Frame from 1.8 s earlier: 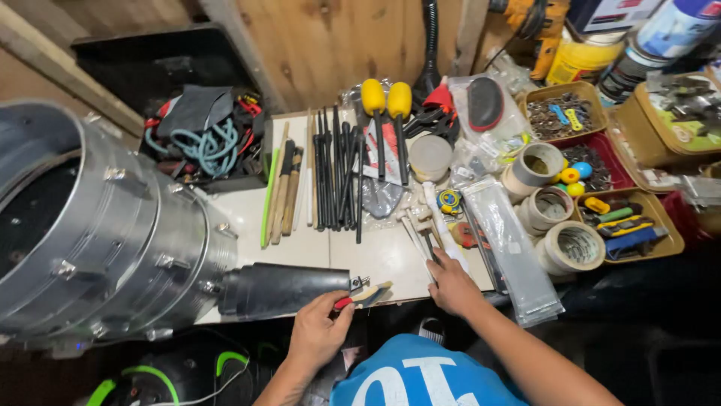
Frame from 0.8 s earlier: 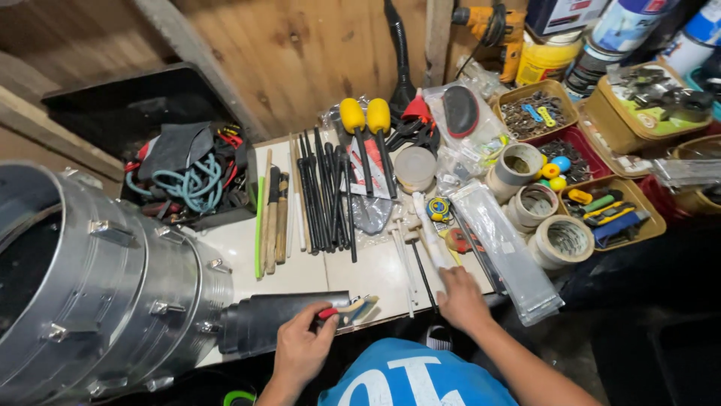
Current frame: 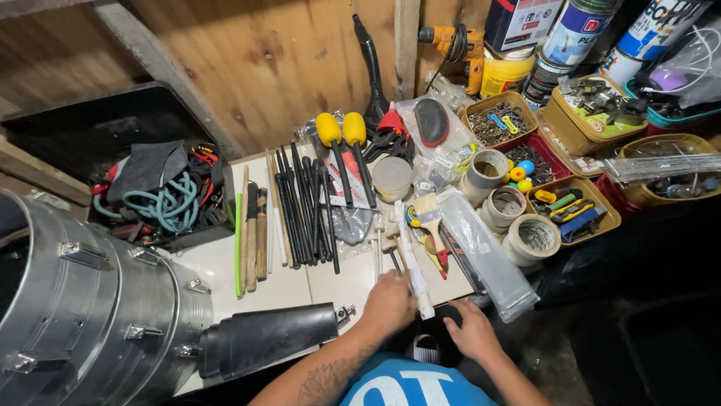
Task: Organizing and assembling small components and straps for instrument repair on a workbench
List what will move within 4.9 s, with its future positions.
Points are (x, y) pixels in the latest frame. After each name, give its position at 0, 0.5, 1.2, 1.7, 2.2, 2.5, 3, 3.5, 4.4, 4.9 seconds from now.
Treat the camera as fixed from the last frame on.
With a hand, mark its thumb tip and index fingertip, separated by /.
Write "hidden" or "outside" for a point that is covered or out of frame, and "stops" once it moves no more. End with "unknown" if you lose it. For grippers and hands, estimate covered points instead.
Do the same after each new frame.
left hand: (411, 299)/(410, 273) (419, 296)/(407, 272) (397, 301)/(390, 299) (398, 294)/(398, 286) (415, 281)/(419, 273) (411, 309)/(413, 266) (399, 320)/(402, 274) (408, 327)/(391, 246) (350, 219)/(427, 224) (302, 226)/(395, 213)
right hand: (447, 319)/(449, 300) (440, 326)/(440, 308) (430, 345)/(431, 334) (421, 333)/(421, 302) (411, 295)/(409, 296) (387, 287)/(377, 270) (377, 293)/(380, 270) (402, 237)/(349, 247) (327, 299)/(321, 256) (366, 308)/(350, 290)

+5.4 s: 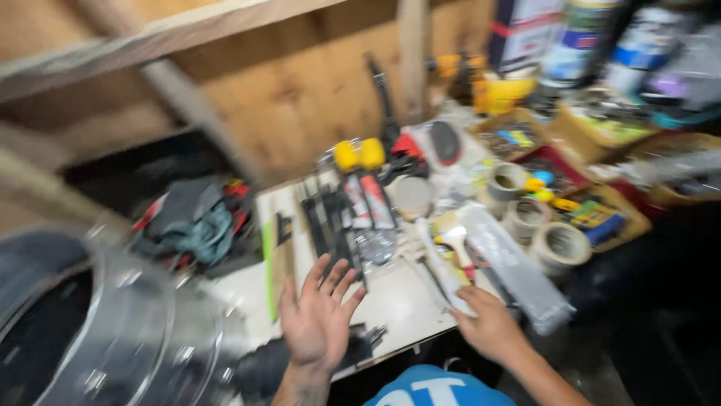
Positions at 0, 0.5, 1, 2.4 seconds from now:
gray sandpaper sheet: (186, 205) (186, 205) (186, 205) (178, 193)
left hand: (285, 281)/(328, 259) (249, 312)/(284, 342) (334, 352)/(328, 364) (220, 205)/(199, 204)
right hand: (453, 313)/(457, 293) (453, 324)/(451, 307) (438, 328)/(436, 313) unknown

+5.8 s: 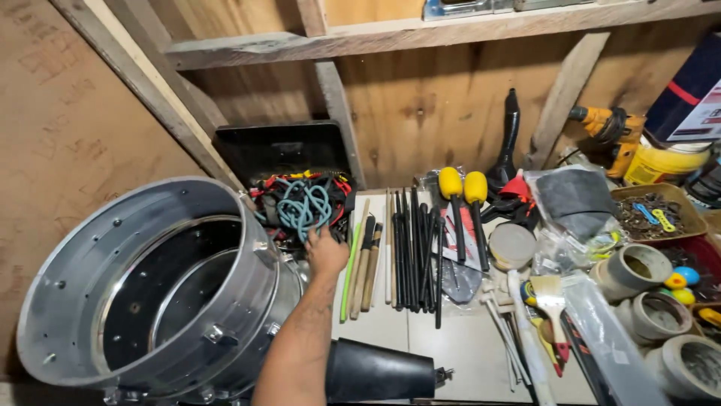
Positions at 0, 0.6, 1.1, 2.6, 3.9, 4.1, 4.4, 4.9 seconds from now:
teal rope: (303, 210) (340, 224) (307, 183) (360, 227) (423, 294) (382, 327) (382, 322) (466, 346)
left hand: (343, 242)/(327, 229) (379, 234)/(386, 232) (301, 34)/(296, 51) (322, 163)/(317, 157) (432, 290)/(435, 286) (467, 350)/(477, 356) (483, 366)/(477, 350) (466, 350)/(474, 322)

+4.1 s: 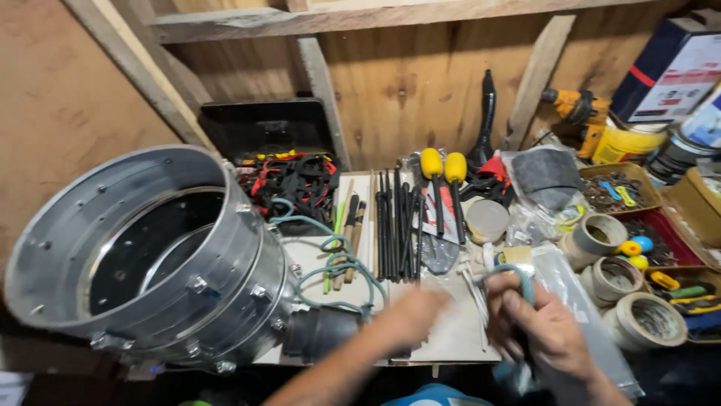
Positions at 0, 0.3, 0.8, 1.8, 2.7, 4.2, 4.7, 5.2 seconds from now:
teal rope: (355, 276) (357, 275) (432, 292) (485, 278) (448, 287) (512, 306) (520, 292) (487, 320)
left hand: (437, 307)/(447, 314) (448, 314)/(445, 304) (434, 301)/(442, 277) (466, 312)/(467, 293) (446, 264)/(445, 251) (501, 294)/(522, 306) (500, 319)/(501, 279) (481, 303)/(498, 298)
right hand: (498, 295)/(484, 294) (476, 324)/(445, 342) (464, 351)/(451, 368) (489, 306)/(473, 301) (447, 319)/(449, 306) (505, 350)/(482, 300) (498, 317)/(479, 305) (485, 355)/(463, 337)

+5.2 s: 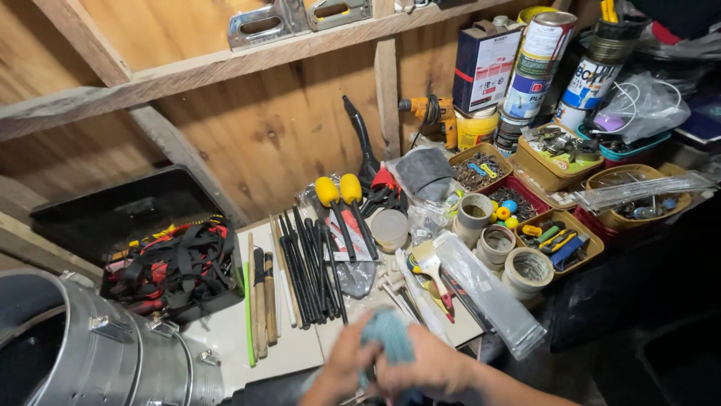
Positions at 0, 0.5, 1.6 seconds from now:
teal rope: (386, 342) (391, 361) (398, 384)
left hand: (381, 324)/(397, 312) (371, 342)/(373, 331) (417, 402)/(402, 361)
right hand: (382, 384)/(368, 370) (399, 401)/(380, 393) (405, 327)/(369, 374)

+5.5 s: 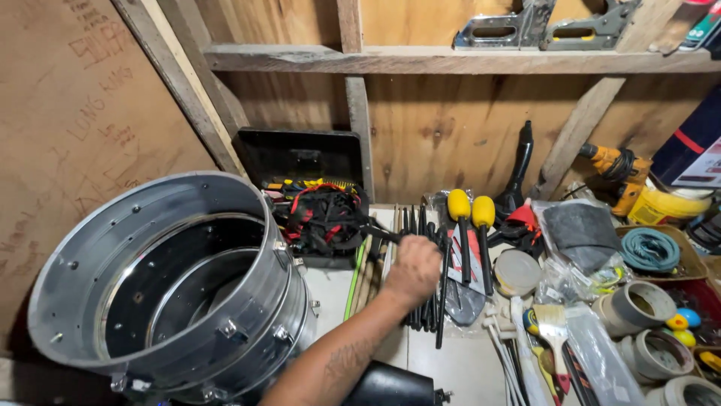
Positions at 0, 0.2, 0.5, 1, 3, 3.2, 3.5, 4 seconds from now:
tangle of black and red straps: (327, 220) (340, 246) (373, 271) (408, 292) (420, 310) (418, 320) (441, 322) (422, 320)
left hand: (434, 266)/(432, 268) (474, 305)/(469, 308) (492, 395)/(498, 390) (410, 375)/(406, 357) (419, 297)/(409, 277) (416, 289)/(404, 288) (438, 305)/(439, 306) (415, 308)/(408, 319)

